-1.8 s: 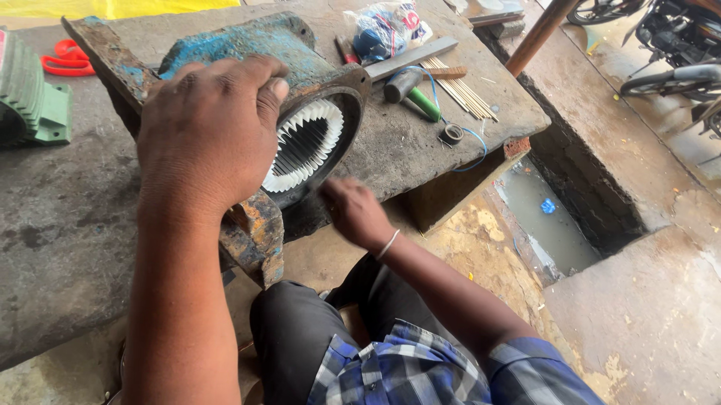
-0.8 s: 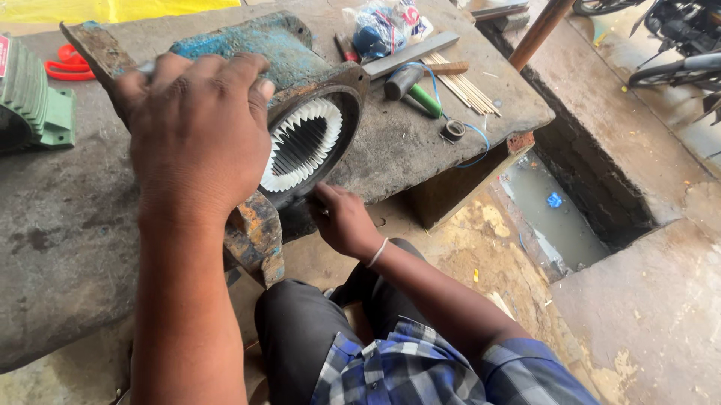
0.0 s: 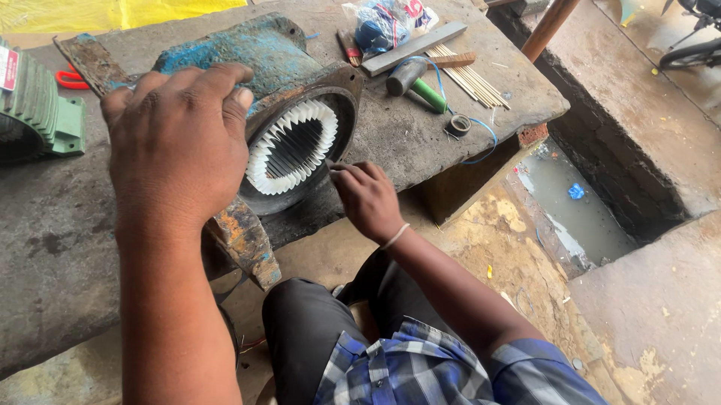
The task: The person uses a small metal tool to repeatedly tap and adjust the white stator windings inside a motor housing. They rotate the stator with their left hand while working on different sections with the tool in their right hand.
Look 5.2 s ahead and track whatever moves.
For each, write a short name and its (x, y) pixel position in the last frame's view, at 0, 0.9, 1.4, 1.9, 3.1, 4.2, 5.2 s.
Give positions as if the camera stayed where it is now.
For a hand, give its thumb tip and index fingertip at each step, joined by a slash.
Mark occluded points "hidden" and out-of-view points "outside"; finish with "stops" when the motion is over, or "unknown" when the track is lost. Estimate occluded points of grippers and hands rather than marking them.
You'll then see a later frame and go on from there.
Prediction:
rusty blue motor housing with stator: (259, 101) (257, 103) (259, 101) (257, 103) (275, 99) (266, 99) (264, 92)
small flat metal blade tool: (330, 165) (296, 205) (331, 167) hidden (329, 177) (418, 240) (401, 234)
left hand: (246, 92)/(239, 79) (248, 96)/(241, 78) (246, 94)/(238, 79) (247, 92)/(239, 79) (243, 97)/(241, 77) (259, 98)/(254, 78) (249, 131)/(248, 112)
right hand: (333, 186)/(333, 176) (306, 215)/(310, 208) (336, 189)/(329, 175) (327, 190)/(320, 177) (330, 190)/(329, 174) (417, 248)/(418, 236) (403, 234)/(404, 225)

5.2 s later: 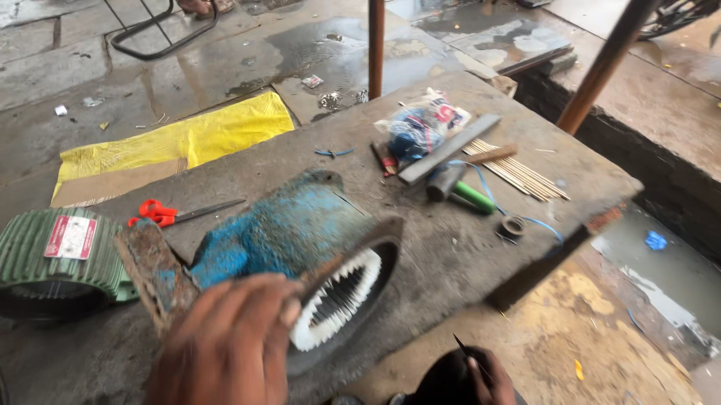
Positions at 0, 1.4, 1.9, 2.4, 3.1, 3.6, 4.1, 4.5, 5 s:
rusty blue motor housing with stator: (302, 261) (313, 271) (308, 274) (298, 280) (296, 280) (296, 279) (298, 279) stops
small flat metal blade tool: (463, 350) hidden hidden (391, 289) (388, 288) (356, 347) (343, 346) (341, 342) (339, 334)
left hand: (288, 308)/(287, 284) (275, 287)/(274, 264) (281, 285)/(279, 264) (285, 279)/(285, 262) (284, 280)/(283, 264) (283, 280)/(280, 265) (282, 280)/(281, 266) stops
right hand: (466, 350)/(465, 337) (374, 328)/(372, 316) (401, 320)/(392, 307) (395, 278)/(397, 273) (392, 276)/(396, 275) (365, 357)/(364, 344) (356, 354)/(352, 344) (357, 353)/(351, 343) (356, 347)/(348, 335)

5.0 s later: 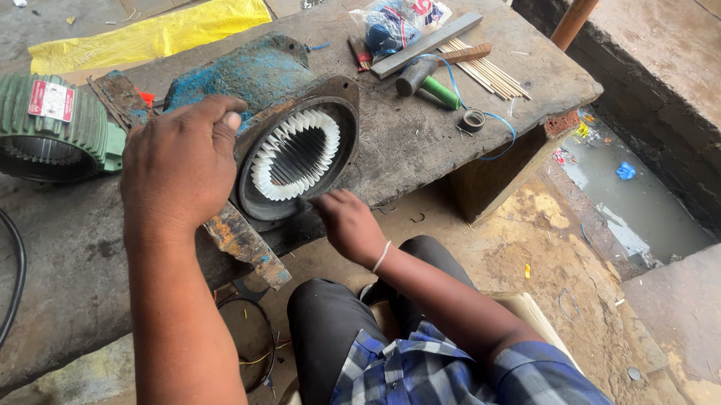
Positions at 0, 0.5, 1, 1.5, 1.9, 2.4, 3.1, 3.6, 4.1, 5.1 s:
rusty blue motor housing with stator: (258, 115) (265, 114) (269, 111) (275, 110) (272, 110) (272, 110) (273, 110) (274, 109) (272, 111) (268, 114)
small flat metal blade tool: (305, 201) (295, 213) (289, 217) (295, 196) (268, 201) (259, 206) (247, 212) (227, 205) (258, 224) hidden
left hand: (234, 112)/(236, 106) (232, 117)/(237, 107) (231, 115)/(231, 106) (228, 112)/(230, 104) (227, 111)/(228, 103) (226, 112)/(228, 104) (223, 111)/(225, 103) (220, 110)/(225, 102) (218, 107)/(221, 102) (213, 103)/(217, 90)
right hand: (319, 212)/(313, 203) (308, 223)/(301, 211) (297, 221)/(302, 213) (299, 208)/(305, 202) (285, 204)/(286, 202) (280, 193)/(266, 180) (278, 202)/(258, 194) (276, 202)/(258, 193) (270, 216)/(269, 203) (281, 167)/(280, 160)

